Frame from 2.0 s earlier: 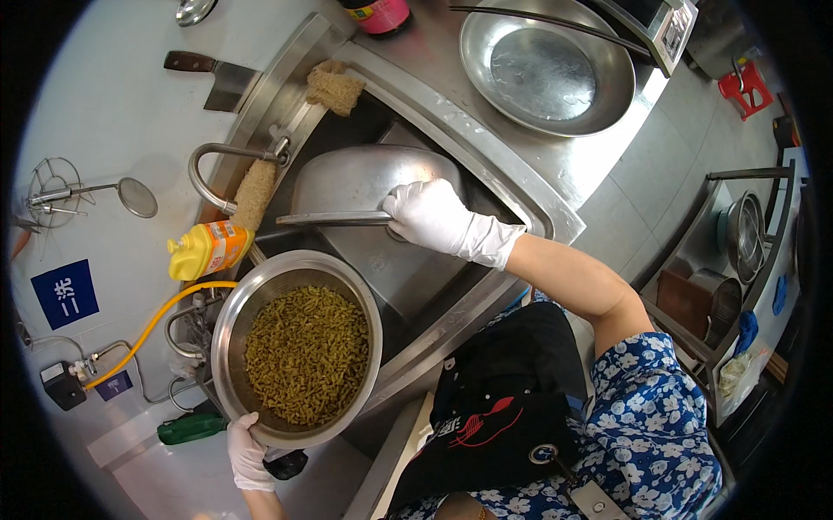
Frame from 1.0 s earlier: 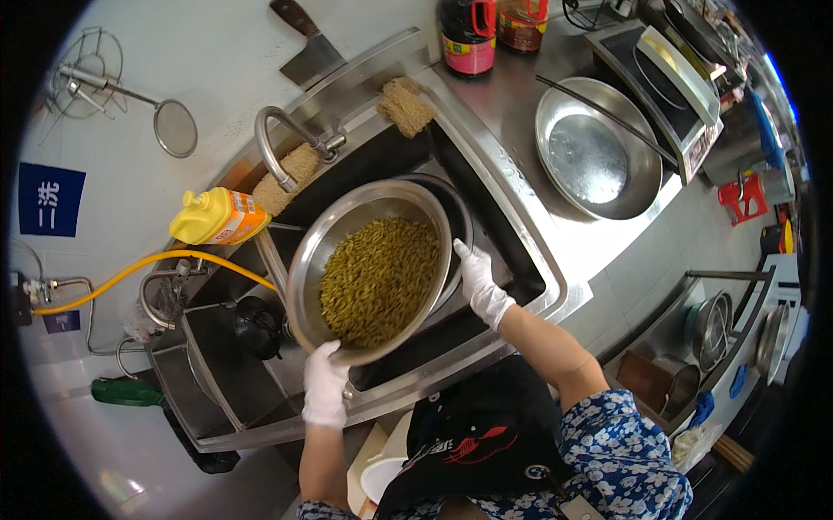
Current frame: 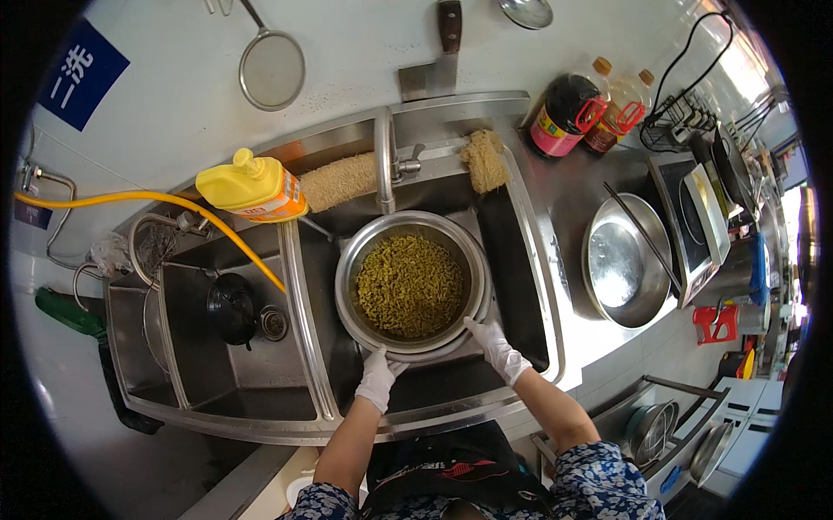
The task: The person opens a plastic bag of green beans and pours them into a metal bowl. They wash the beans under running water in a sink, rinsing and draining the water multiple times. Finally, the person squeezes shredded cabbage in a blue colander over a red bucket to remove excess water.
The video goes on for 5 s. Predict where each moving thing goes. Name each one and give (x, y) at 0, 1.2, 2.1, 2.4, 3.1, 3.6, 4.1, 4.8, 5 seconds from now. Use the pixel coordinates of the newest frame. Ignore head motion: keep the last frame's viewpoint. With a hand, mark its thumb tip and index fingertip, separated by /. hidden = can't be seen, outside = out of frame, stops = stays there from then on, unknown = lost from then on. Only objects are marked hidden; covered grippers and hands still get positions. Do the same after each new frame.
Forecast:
perforated steel colander bowl: (410, 282) (410, 285) (425, 297) (431, 295) (441, 284) (428, 284) (427, 278) (416, 281) (417, 280)
chopped green beans: (409, 286) (410, 287) (422, 302) (424, 299) (428, 290) (418, 291) (420, 284) stops
left hand: (383, 340)/(386, 346) (380, 344)/(389, 351) (394, 355)/(392, 355) (400, 352)/(393, 356) (413, 344)/(401, 346) (396, 337)/(386, 343) (396, 325)/(385, 335) (387, 331)/(383, 328) (390, 331)/(386, 330)
right hand: (462, 315)/(477, 309) (471, 261)/(490, 235) (497, 286)/(504, 285) (504, 287)/(508, 287) (517, 281)/(518, 285) (509, 276)/(511, 279) (503, 274)/(505, 277) (405, 263)/(403, 273) (410, 254)/(410, 269)

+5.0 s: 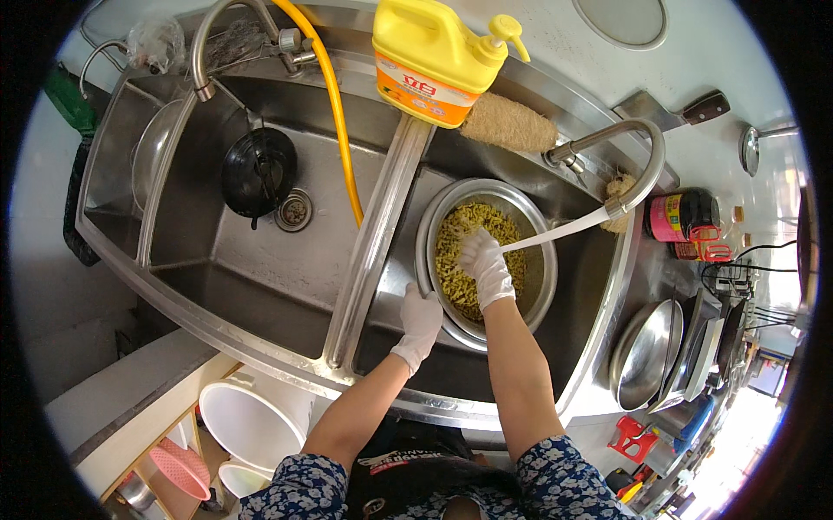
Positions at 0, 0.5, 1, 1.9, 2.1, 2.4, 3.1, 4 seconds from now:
perforated steel colander bowl: (491, 260) (492, 260) (492, 263) (470, 267) stops
chopped green beans: (478, 257) (480, 258) (482, 260) (467, 261) (468, 263) (471, 263) (456, 261) (453, 277)
left hand: (430, 292)/(422, 287) (438, 295)/(426, 290) (439, 296)/(429, 291) (393, 291)/(387, 287) (441, 257)/(441, 260) (465, 228)/(460, 244) (447, 259)/(428, 251) (468, 234)/(450, 225)
right hand: (484, 226)/(480, 242) (487, 234)/(480, 246) (501, 268)/(493, 279) (508, 298)/(515, 295) (492, 293)/(494, 291) (471, 283)/(471, 284) (457, 253)/(458, 267) (462, 240)/(468, 235)

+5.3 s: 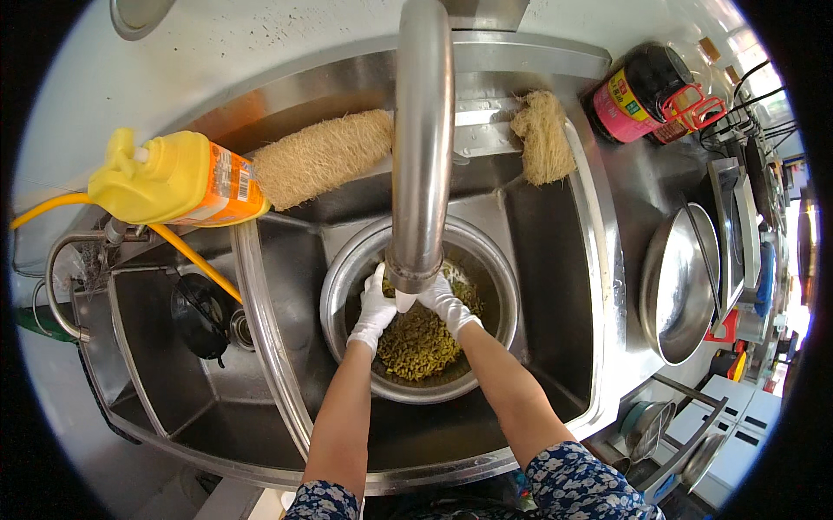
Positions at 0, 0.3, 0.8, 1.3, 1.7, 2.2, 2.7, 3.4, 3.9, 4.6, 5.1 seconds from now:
chopped green beans: (419, 328) (414, 321) (417, 318) (416, 311) (418, 310) (420, 305) (418, 303) (417, 297) (414, 291) (419, 304) (421, 313)
left hand: (403, 298)/(380, 266) (400, 321)/(373, 301) (402, 309)/(389, 311) (415, 311)/(396, 297) (409, 319)/(381, 316) (401, 321)/(390, 330) (389, 322)/(375, 322) (408, 334)/(406, 345) (405, 311)/(361, 289) (407, 284)/(387, 264) (411, 328)/(373, 297)
right hand: (405, 279)/(409, 253) (442, 311)/(458, 283) (432, 289)/(446, 282) (420, 292)/(434, 293) (436, 304)/(451, 305) (454, 304)/(462, 312) (463, 297)/(475, 303) (443, 315)/(449, 324) (446, 275)/(464, 258) (415, 254)/(428, 246) (382, 295)/(374, 274)

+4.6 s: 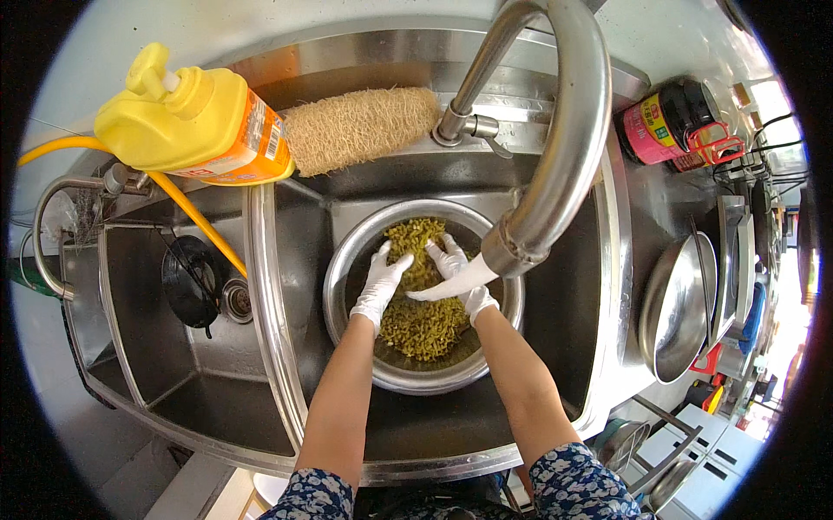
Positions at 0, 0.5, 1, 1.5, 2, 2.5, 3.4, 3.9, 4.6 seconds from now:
left hand: (410, 272)/(391, 250) (411, 317)/(376, 281) (412, 292)/(395, 278) (423, 307)/(398, 286) (426, 313)/(386, 293) (421, 315)/(393, 307) (399, 311)/(393, 292) (378, 267)/(394, 269) (413, 341)/(409, 305)
right hand: (426, 242)/(437, 237) (385, 280)/(379, 258) (425, 282)/(438, 265) (418, 286)/(433, 283) (429, 293)/(446, 296) (438, 300)/(454, 303) (428, 317)/(434, 293) (390, 262)/(391, 266) (435, 351)/(420, 320)

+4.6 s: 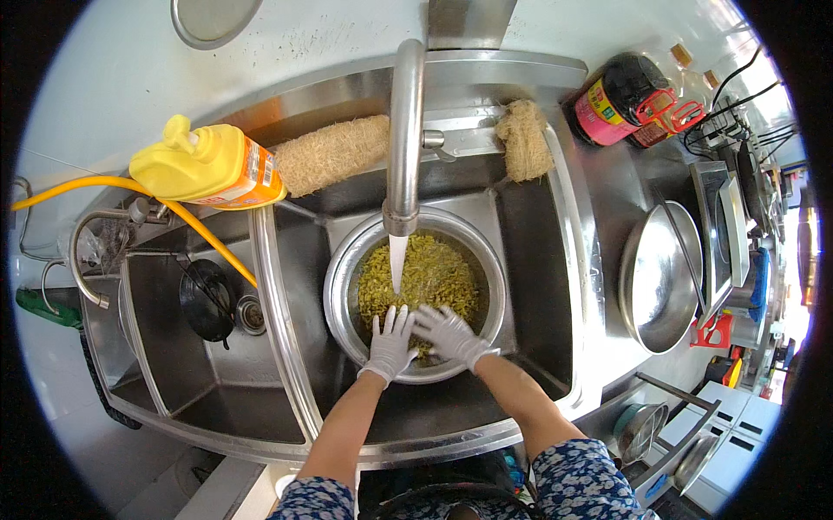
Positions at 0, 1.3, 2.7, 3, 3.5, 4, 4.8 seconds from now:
perforated steel colander bowl: (415, 295) (415, 295) (415, 293) (417, 292) (417, 318) (306, 380) (181, 410)
chopped green beans: (418, 286) (420, 299) (417, 290) (416, 290) (409, 319) (302, 372) (187, 413)
left hand: (411, 338)/(405, 305) (399, 251)/(413, 240) (351, 316)/(333, 323) (351, 318)/(332, 324) (349, 351)/(347, 342) (218, 435)/(210, 414) (129, 471)/(118, 441)
right hand: (433, 346)/(416, 319) (437, 223)/(446, 203) (482, 288)/(501, 282) (480, 286)/(501, 278) (493, 284)/(507, 281) (415, 322)/(418, 318) (479, 313)/(482, 320)

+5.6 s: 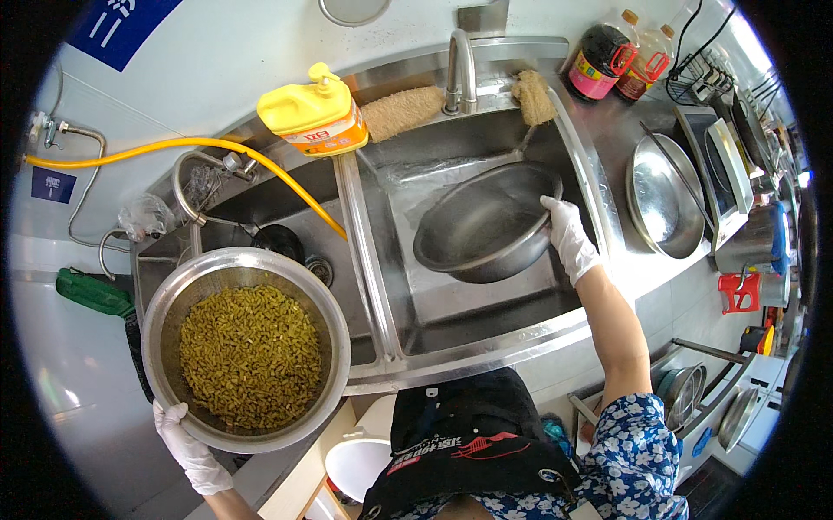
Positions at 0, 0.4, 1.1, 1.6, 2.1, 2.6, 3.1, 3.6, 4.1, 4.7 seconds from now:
perforated steel colander bowl: (246, 350) (259, 345) (311, 324) (331, 332) (325, 337) (314, 343) (317, 343) (312, 345) stops
solid steel basin: (489, 222) (525, 206) (580, 237) (602, 222) (562, 228) (544, 225) (541, 217) (538, 226) (547, 224) (559, 234)
chopped green beans: (250, 357) (263, 352) (313, 336) (334, 345) (324, 350) (314, 354) (317, 353) (311, 351) (303, 349) (305, 352)
left hand: (179, 410)/(172, 389) (181, 401)/(170, 373) (199, 387)/(202, 363) (220, 392)/(217, 337) (222, 380)/(213, 365) (217, 386)/(208, 369) (221, 384)/(213, 367) (224, 393)/(216, 367) stops
right hand: (539, 198)/(537, 203) (521, 201)/(531, 204) (572, 261)/(574, 255) (596, 281)/(602, 282) (584, 268)/(592, 269) (567, 249)/(577, 248) (567, 242)/(578, 242) (566, 244)/(575, 246) (560, 274)/(570, 267) (583, 290)/(598, 289)

